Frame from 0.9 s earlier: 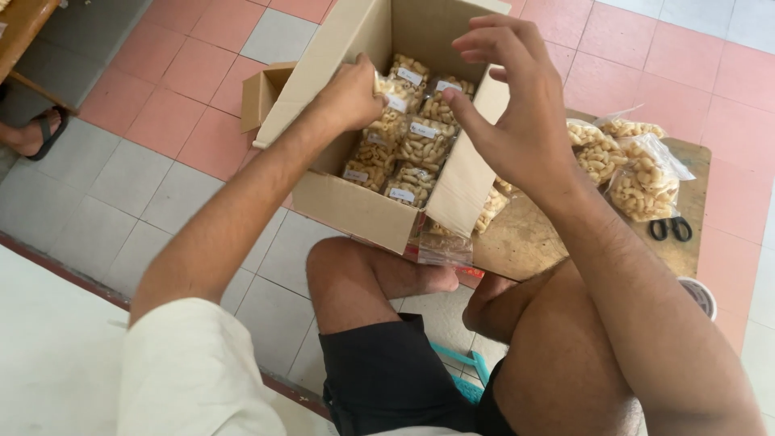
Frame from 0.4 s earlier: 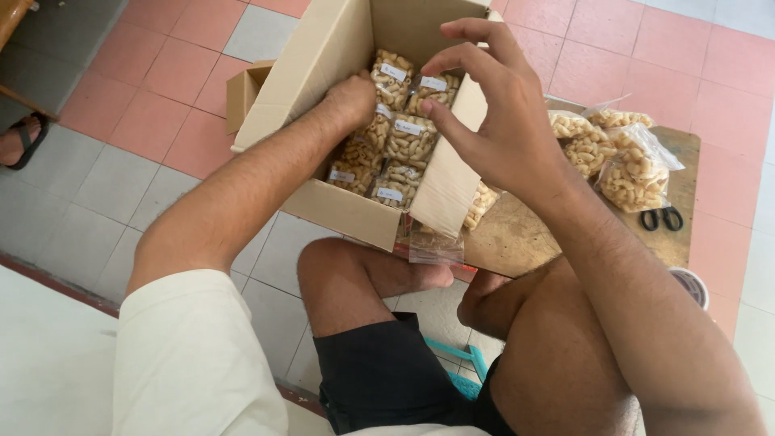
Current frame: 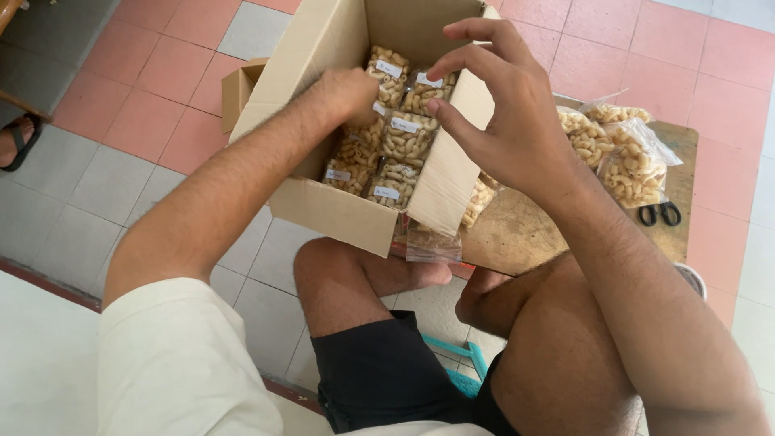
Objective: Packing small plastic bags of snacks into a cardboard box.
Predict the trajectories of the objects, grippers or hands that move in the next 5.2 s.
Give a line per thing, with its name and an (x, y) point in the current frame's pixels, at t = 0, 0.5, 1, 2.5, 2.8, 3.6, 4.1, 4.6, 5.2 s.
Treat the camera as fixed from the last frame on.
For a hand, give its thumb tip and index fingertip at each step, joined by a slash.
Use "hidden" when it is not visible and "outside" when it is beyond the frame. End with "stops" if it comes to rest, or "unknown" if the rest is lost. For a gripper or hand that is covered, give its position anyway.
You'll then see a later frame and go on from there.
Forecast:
small labeled zip bag of snacks: (633, 171) (633, 171) (633, 171) (633, 171) (633, 171) (633, 171) (633, 171) (634, 177) (633, 129)
left hand: (374, 124)/(365, 107) (368, 148)/(365, 129) (373, 144)/(366, 129) (360, 169)/(361, 172) (358, 172)/(359, 176) (360, 173)/(357, 182) (359, 170)/(355, 181) (361, 170)/(353, 182) (355, 173)/(353, 182)
right hand: (430, 98)/(434, 77) (423, 105)/(423, 86) (427, 107)/(428, 90) (537, 113)/(542, 97) (572, 104)/(578, 88) (596, 112)/(602, 100) (646, 140)/(639, 129) (625, 166)/(625, 142) (613, 150)/(631, 123)

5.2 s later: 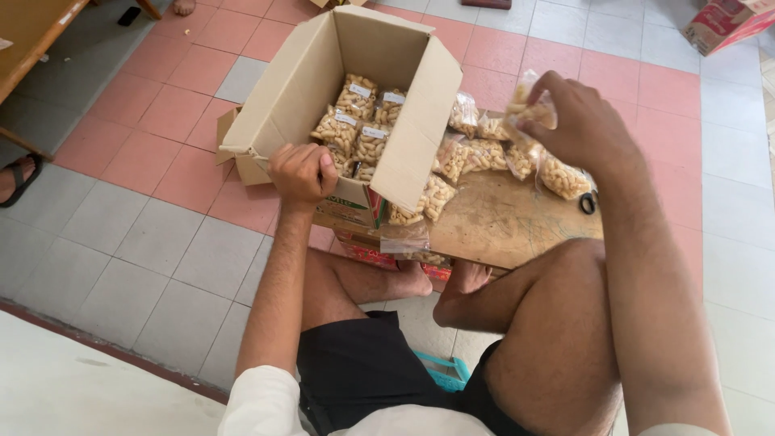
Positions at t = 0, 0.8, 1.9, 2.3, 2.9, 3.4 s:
small labeled zip bag of snacks: (530, 109) (494, 116) (447, 157) (441, 152) (446, 156) (440, 160)
left hand: (324, 154)/(324, 166) (325, 153)/(325, 166) (408, 142)/(409, 141) (384, 142)/(375, 130) (373, 145)/(374, 142) (369, 148)/(375, 155)
right hand: (520, 126)/(530, 106) (455, 106)/(487, 33) (456, 114)/(471, 78) (432, 158)/(411, 128) (424, 182)/(407, 125) (416, 201)/(402, 125)

